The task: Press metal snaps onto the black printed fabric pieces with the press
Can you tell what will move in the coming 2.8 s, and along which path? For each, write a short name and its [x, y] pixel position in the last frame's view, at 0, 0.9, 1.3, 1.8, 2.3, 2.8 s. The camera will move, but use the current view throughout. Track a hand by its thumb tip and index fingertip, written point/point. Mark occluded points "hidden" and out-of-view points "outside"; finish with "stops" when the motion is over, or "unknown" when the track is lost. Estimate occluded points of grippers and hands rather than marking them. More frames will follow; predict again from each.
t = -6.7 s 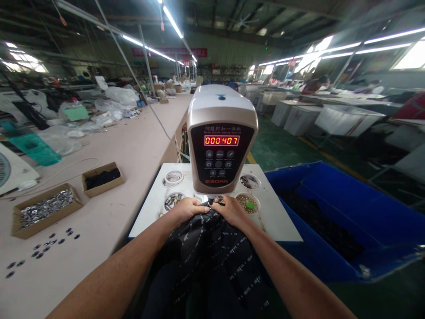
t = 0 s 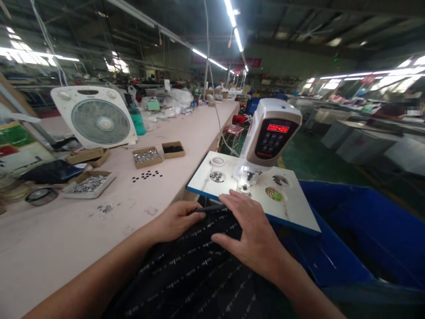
black printed fabric piece: [193, 270] [178, 275] [182, 274] [178, 275] [182, 283] [177, 287]
left hand: [206, 214]/[203, 224] [175, 243]/[183, 230] [179, 232]/[178, 232] [182, 233]/[185, 231] [189, 259]/[196, 238] [193, 247]/[197, 243]
right hand: [218, 233]/[220, 200] [202, 221]/[205, 239] [203, 214]/[199, 231] [203, 212]/[205, 224] [191, 217]/[196, 228] [196, 246]/[193, 248]

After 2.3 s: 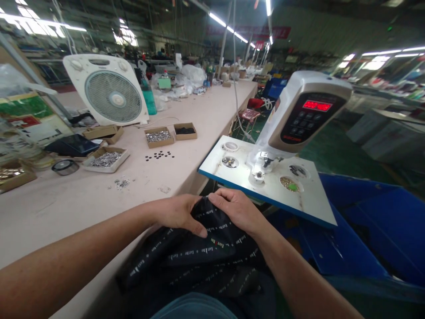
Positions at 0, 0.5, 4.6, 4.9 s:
black printed fabric piece: [199, 255] [194, 258] hidden [226, 271]
left hand: [206, 236]/[211, 217] [210, 225]/[212, 222] unknown
right hand: [209, 196]/[212, 208] [212, 225]/[207, 226] unknown

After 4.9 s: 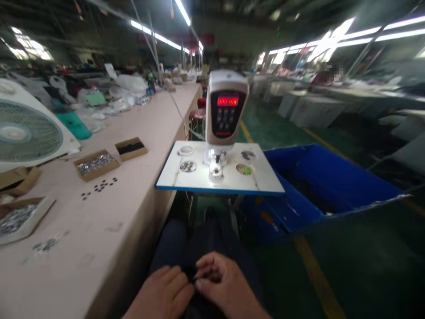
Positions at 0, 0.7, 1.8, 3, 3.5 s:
black printed fabric piece: [199, 292] outside outside [181, 308] [179, 310]
left hand: [190, 294]/[189, 302] [173, 313]/[181, 305] [172, 306]/[183, 305] outside/[185, 318] outside
right hand: [199, 288]/[198, 271] [193, 294]/[185, 276] [193, 299]/[177, 288] [196, 307]/[178, 280] [192, 307]/[179, 279]

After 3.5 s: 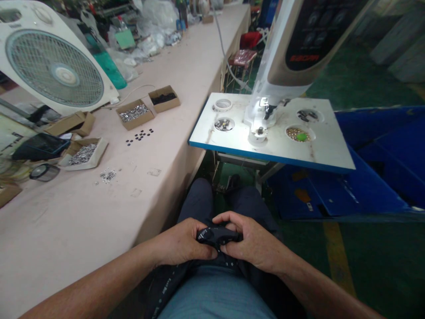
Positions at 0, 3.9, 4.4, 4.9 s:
black printed fabric piece: [212, 248] hidden hidden [242, 179]
right hand: [224, 250]/[212, 226] [270, 118]/[278, 118] [273, 115]/[276, 117] [238, 199]/[235, 158]

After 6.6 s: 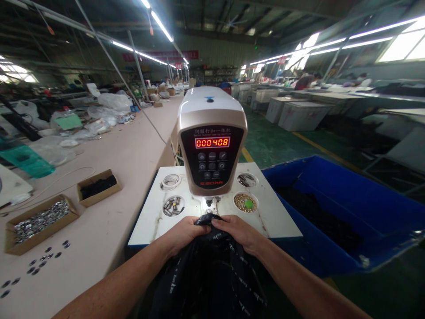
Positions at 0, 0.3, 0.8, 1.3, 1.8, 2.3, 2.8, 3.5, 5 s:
black printed fabric piece: [209, 264] [211, 251] [211, 243] [210, 245] [211, 248] [212, 250] [213, 251] stops
left hand: [213, 229]/[213, 230] [211, 218]/[209, 218] [210, 212]/[210, 212] [211, 210]/[209, 209] [203, 210]/[203, 210] [202, 210]/[202, 211] [204, 204]/[201, 214] stops
right hand: [211, 222]/[209, 230] [212, 209]/[214, 215] [213, 203]/[215, 209] [212, 203]/[213, 208] [213, 204]/[213, 202] [215, 204]/[216, 206] [215, 205]/[216, 205] [213, 203]/[213, 203] [215, 202]/[213, 201]

